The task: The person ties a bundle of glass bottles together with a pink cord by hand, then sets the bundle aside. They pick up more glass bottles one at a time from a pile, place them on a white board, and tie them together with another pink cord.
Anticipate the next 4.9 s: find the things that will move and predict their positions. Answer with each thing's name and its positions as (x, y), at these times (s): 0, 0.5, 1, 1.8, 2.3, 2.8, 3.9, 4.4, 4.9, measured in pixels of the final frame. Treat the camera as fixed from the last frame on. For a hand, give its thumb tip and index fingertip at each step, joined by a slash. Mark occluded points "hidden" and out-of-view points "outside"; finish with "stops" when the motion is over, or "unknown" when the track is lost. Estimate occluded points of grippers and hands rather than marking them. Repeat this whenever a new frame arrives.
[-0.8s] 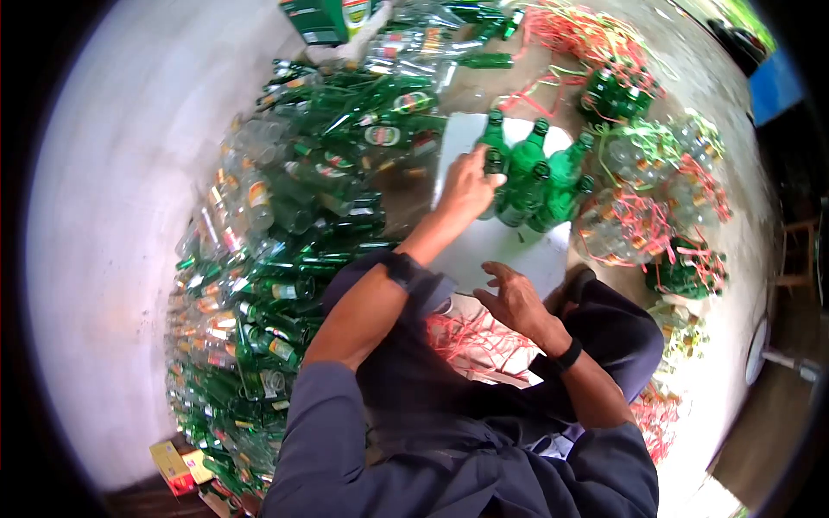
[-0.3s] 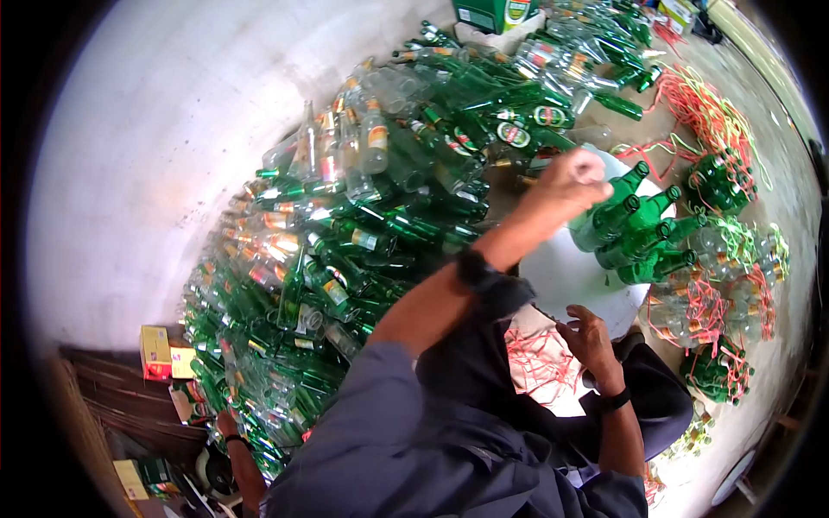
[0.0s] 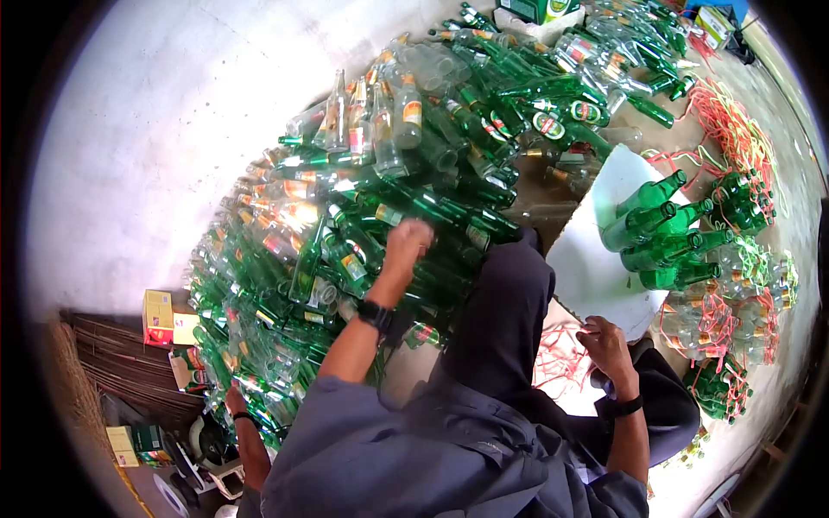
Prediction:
dark green labeled glass bottle: hidden hidden hidden (408, 293) (647, 307) (653, 321) (657, 300) stops
left hand: (426, 225)/(429, 228) (411, 325)/(405, 329) (410, 309)/(405, 310) (430, 276)/(415, 249) (631, 317)/(670, 288) (526, 229)/(528, 226) (443, 302)/(440, 306) (430, 253)/(402, 262) (438, 252)/(412, 262)
right hand: (580, 332)/(589, 318) (578, 335)/(584, 325) (577, 337)/(583, 330) (592, 317)/(594, 307) (644, 340)/(689, 302) (677, 317)/(678, 314) (688, 296)/(683, 304) (685, 293)/(677, 308) (679, 293)/(676, 305)

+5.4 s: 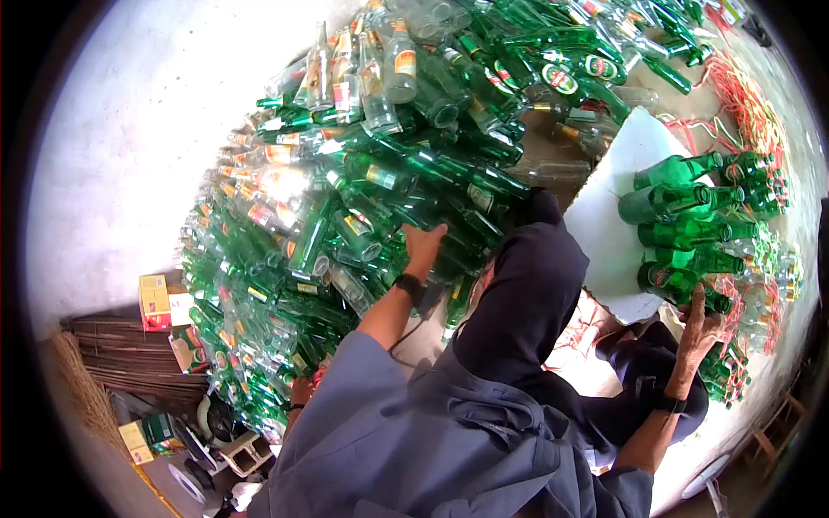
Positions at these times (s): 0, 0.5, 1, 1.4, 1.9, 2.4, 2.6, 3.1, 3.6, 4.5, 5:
green glass bottle: (422, 214) (428, 207) (620, 162) (680, 258) (673, 266) (657, 253) (653, 251) (652, 250) (653, 251) stops
left hand: (445, 222)/(411, 219) (447, 211)/(400, 182) (645, 209)/(650, 88) (677, 284)/(702, 223) (669, 285)/(696, 235) (656, 287)/(658, 237) (654, 281)/(655, 241) (653, 277)/(655, 243) (654, 278)/(657, 244) (523, 161)/(520, 136) (425, 275)/(424, 276)
right hand: (699, 289)/(702, 281) (698, 288)/(700, 289) (688, 292)/(698, 290) (674, 301)/(697, 290) (664, 307)/(687, 297) (705, 295)/(684, 281) (709, 285)/(687, 267) (712, 285)/(691, 261) (714, 281)/(692, 259) (686, 293)/(681, 273) (690, 293)/(681, 280)

